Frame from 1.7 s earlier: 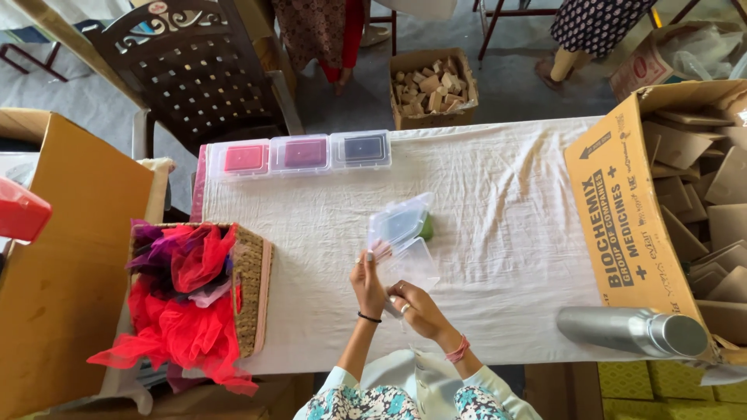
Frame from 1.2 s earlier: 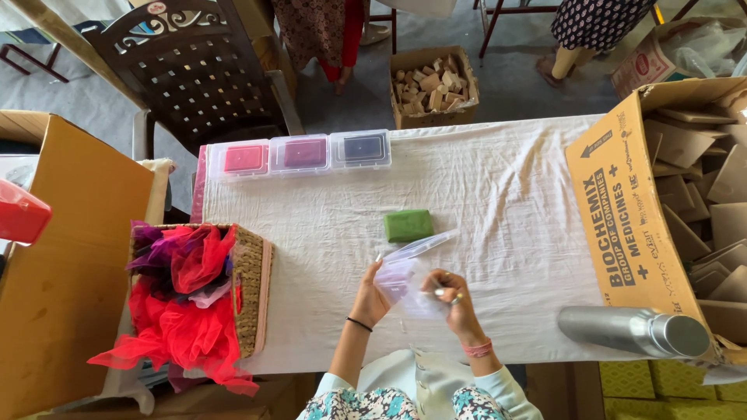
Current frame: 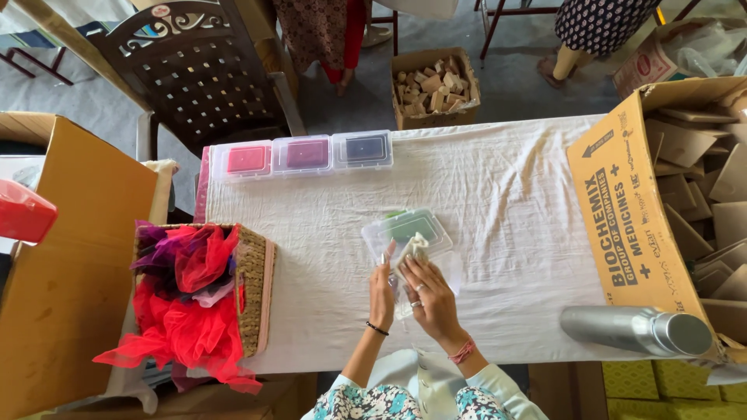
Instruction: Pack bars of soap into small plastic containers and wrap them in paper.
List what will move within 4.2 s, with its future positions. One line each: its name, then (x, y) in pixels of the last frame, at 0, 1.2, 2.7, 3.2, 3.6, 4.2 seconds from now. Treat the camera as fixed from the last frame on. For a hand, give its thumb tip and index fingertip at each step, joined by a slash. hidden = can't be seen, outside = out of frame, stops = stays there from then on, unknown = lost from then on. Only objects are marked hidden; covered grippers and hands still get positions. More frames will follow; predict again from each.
clear plastic hinged container: (409, 251) (387, 248) (346, 259) (375, 276) (385, 272) (385, 272)
white wiping cloth: (411, 259) (435, 239) (501, 260) (506, 265) stops
green soap bar: (411, 229) (411, 229) (411, 229) (411, 229) (413, 220) (430, 202)
left hand: (382, 262)/(394, 248) (359, 261)/(374, 247) (366, 263)/(351, 249) (404, 301)/(375, 263) (391, 211)/(382, 207) (412, 196)/(409, 184)
right hand: (411, 282)/(405, 262) (422, 280)/(415, 252) (483, 266)/(495, 246) (427, 224)/(443, 208) (427, 221)/(441, 217) (440, 218)/(444, 207)

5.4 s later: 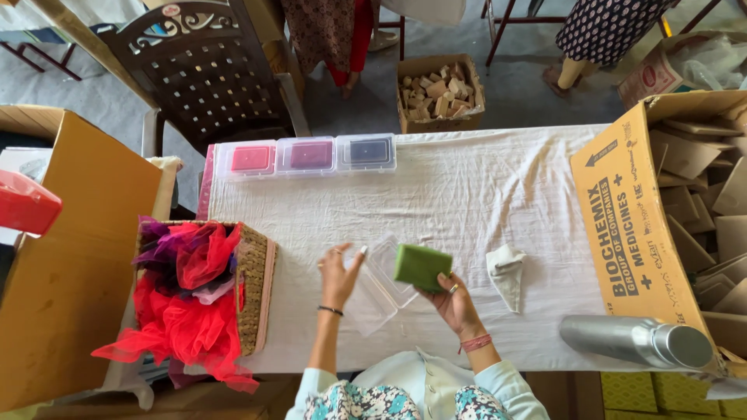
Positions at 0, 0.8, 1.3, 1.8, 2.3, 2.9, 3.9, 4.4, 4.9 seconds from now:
clear plastic hinged container: (376, 286) (400, 275) (405, 258) (405, 255) (405, 256) (405, 255) (410, 262) (412, 275) (410, 276)
green soap bar: (423, 268) (435, 266) (408, 283) stops
left hand: (365, 257)/(351, 248) (377, 273)/(372, 274) (383, 275)/(368, 261) (412, 299)/(403, 262) (413, 298)/(406, 266) (412, 299)/(404, 266) (404, 313)/(386, 280) (402, 316)/(393, 289) (397, 308)/(388, 278)
right hand: (442, 274)/(430, 263) (452, 271)/(443, 259) (419, 282)/(430, 271) (421, 280)/(436, 261) (421, 282)/(430, 270) (421, 284)/(429, 274) (439, 235)/(456, 212) (444, 248)/(432, 235) (450, 297)/(434, 276)

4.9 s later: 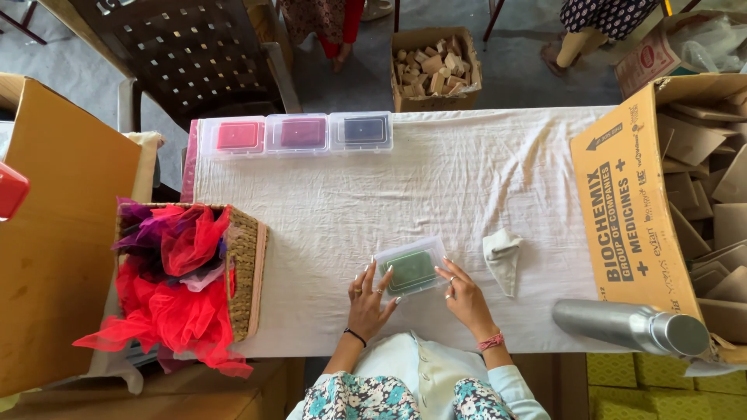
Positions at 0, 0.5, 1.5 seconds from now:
left hand: (397, 300)/(388, 270) (396, 299)/(389, 270) (388, 302)/(372, 274)

